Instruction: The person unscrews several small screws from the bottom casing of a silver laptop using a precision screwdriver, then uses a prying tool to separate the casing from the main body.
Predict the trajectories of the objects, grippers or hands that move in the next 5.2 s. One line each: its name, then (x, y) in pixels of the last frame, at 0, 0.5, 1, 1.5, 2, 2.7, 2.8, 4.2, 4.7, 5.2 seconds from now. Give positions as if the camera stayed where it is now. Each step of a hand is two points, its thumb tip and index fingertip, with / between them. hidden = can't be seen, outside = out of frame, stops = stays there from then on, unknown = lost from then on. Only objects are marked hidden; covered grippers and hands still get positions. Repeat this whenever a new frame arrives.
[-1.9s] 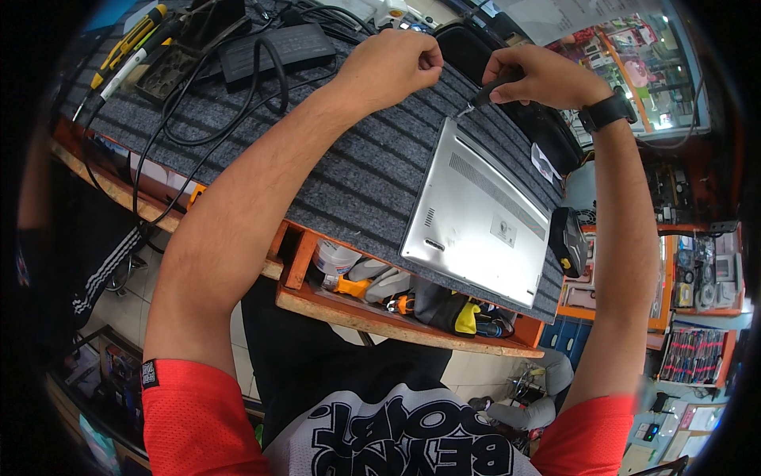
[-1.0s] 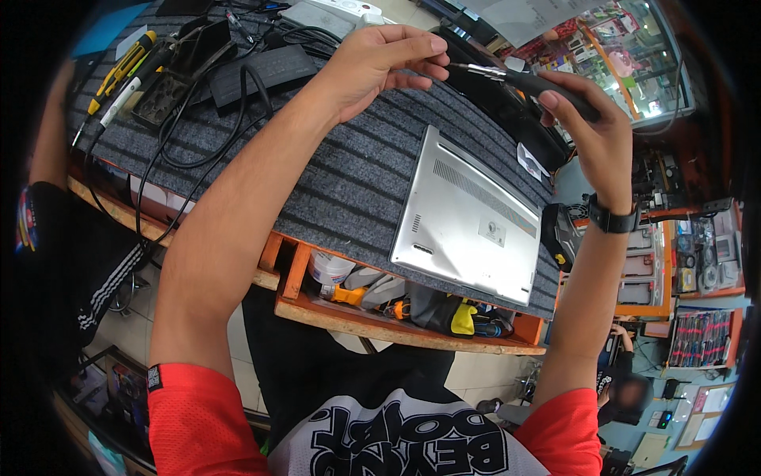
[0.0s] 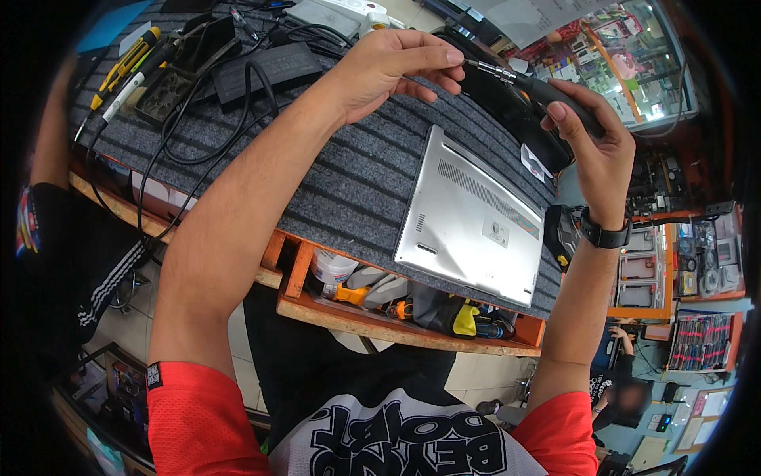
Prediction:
black precision screwdriver: (539, 90) (537, 98) (540, 101) (539, 91) (546, 86) (544, 96) (543, 97) (455, 166) (450, 158) (448, 168)
left hand: (457, 54)/(459, 65) (459, 64)/(458, 77) (463, 69)/(463, 80) (460, 55)/(461, 67) (456, 48)/(462, 61) (467, 71)/(465, 79) (467, 73)/(464, 80) (441, 12)/(445, 53) stops
right hand: (552, 110)/(552, 85) (550, 120)/(554, 91) (555, 116)/(554, 89) (549, 112)/(553, 84) (559, 115)/(568, 82) (561, 117)/(562, 86) (559, 114)/(560, 88) (471, 171)/(456, 151) (459, 167)/(460, 146) (449, 158)/(478, 143)

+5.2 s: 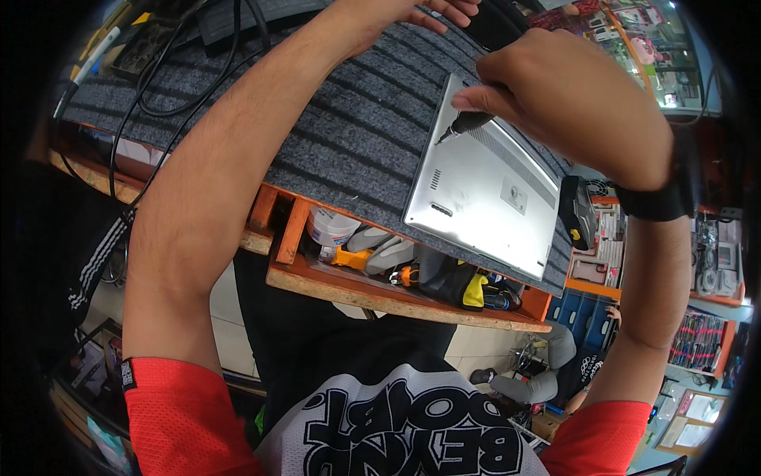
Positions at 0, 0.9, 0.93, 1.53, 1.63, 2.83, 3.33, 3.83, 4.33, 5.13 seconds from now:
black precision screwdriver: (473, 119) (479, 106) (479, 107) (477, 105) (473, 104) (473, 107) (467, 114) (570, 90) (595, 227) (600, 218)
left hand: outside outside/(472, 3) outside/(472, 4) outside/(471, 3) outside/(471, 3) outside outside outside (387, 5)/outside (447, 19)/(437, 10)
right hand: (476, 106)/(509, 94) (479, 107)/(500, 96) (473, 110)/(493, 95) (472, 114)/(487, 98) (472, 112)/(484, 93) (473, 112)/(482, 96) (472, 110)/(492, 102) (580, 108)/(579, 80) (609, 237)/(604, 216) (616, 228)/(608, 200)

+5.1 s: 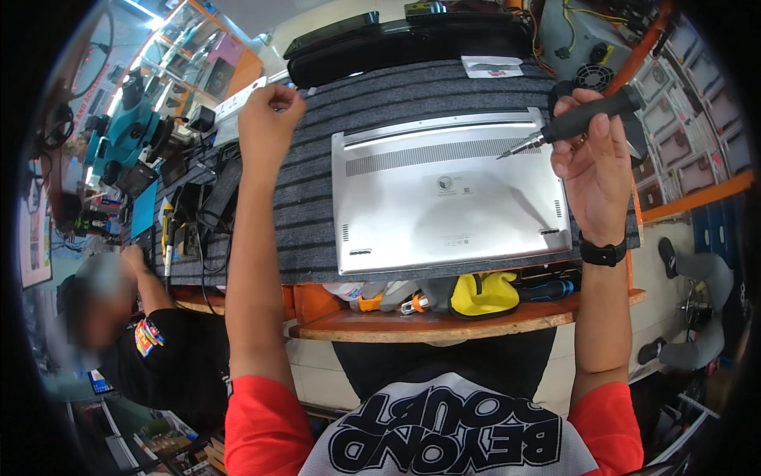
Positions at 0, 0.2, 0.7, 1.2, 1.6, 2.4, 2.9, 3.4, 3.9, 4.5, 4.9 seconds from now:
black precision screwdriver: (573, 123) (561, 119) (530, 171) (523, 173) (512, 178) (516, 169) (606, 144) (610, 148) (608, 146) (604, 147) (597, 149)
left hand: (300, 103)/(293, 103) (389, 144)/(390, 142) (435, 212)/(439, 200) (442, 215)/(445, 202) (455, 219)/(450, 211) (450, 218)/(448, 205) (453, 264)/(473, 200) (447, 279)/(475, 220) stops
right hand: (601, 117)/(569, 88) (601, 124)/(570, 90) (539, 183)/(541, 134) (518, 193)/(529, 118) (504, 201)/(555, 130) (493, 196)/(562, 107) (593, 158)/(648, 101) (602, 161)/(647, 117) (598, 161)/(641, 115) (586, 163)/(638, 112) (577, 170)/(633, 117)

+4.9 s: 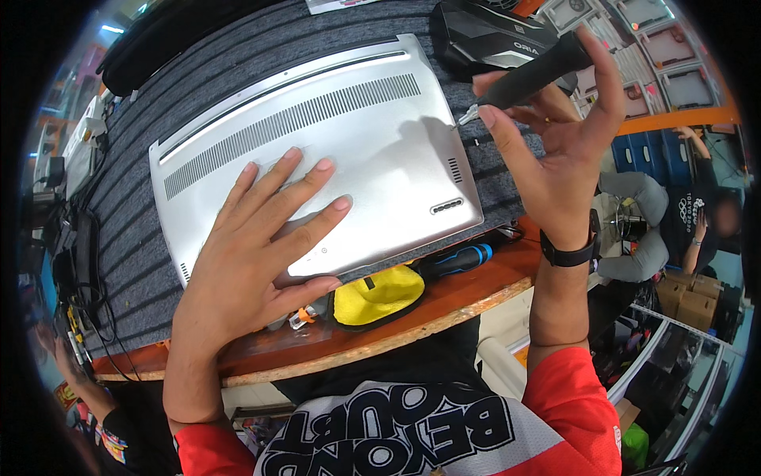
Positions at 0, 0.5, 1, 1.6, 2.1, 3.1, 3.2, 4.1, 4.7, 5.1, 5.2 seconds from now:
right hand: (486, 113)/(583, 38) (487, 112)/(587, 43) (488, 113)/(582, 40) (487, 111)/(581, 41) (488, 111)/(584, 41) (490, 116)/(578, 46) (494, 113)/(579, 46) (513, 105)/(592, 54) (510, 105)/(589, 52) stops

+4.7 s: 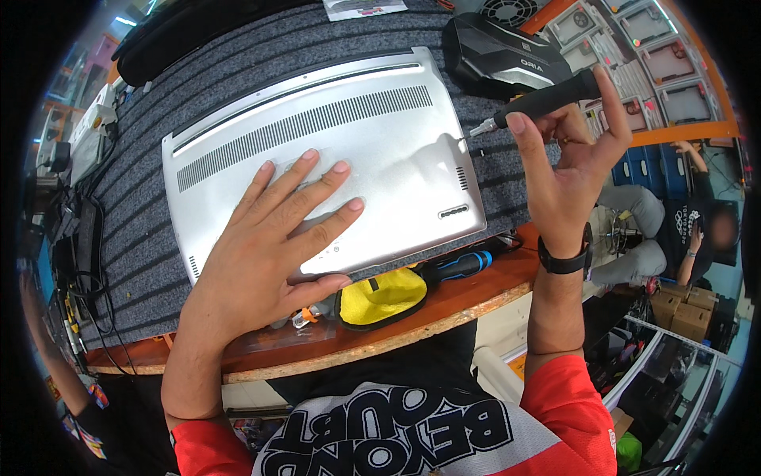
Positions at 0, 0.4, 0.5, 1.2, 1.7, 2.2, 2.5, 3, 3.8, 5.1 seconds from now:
black precision screwdriver: (534, 105) (532, 105) (532, 105) (531, 106) (600, 107) (591, 104) (599, 109) (613, 128) (569, 286) (567, 225)
right hand: (515, 120)/(590, 73) (515, 125)/(588, 74) (516, 125)/(587, 75) (510, 125)/(587, 77) (594, 114)/(649, 103) (586, 118)/(629, 104) (584, 118)/(640, 104) (618, 144)/(662, 122) (543, 329)/(684, 207) (532, 229)/(632, 211)

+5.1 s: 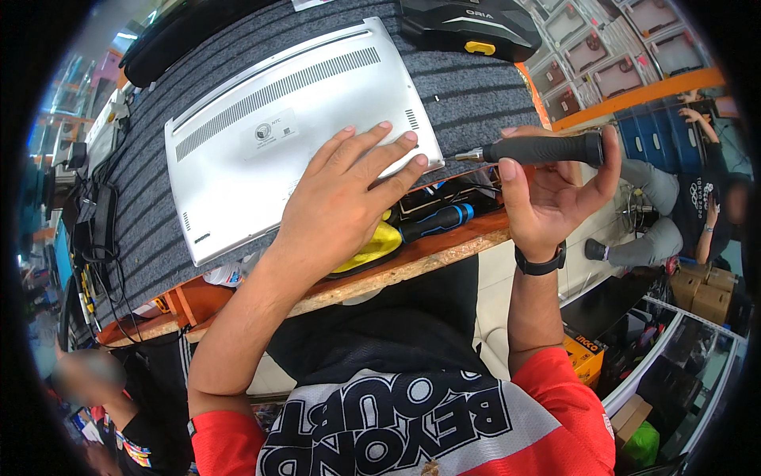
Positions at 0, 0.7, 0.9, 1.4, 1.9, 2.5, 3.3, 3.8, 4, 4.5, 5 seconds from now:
black precision screwdriver: (527, 150) (514, 149) (504, 143) (504, 145) (503, 140) (499, 132) (507, 135) stops
right hand: (493, 163)/(598, 124) (474, 166)/(568, 127) (463, 169)/(555, 115) (459, 166)/(553, 119) (460, 161)/(559, 112) (457, 168)/(548, 104) (465, 160)/(557, 108) (455, 168)/(550, 101) (463, 160)/(558, 110) (470, 160)/(562, 106) (482, 157)/(566, 107)

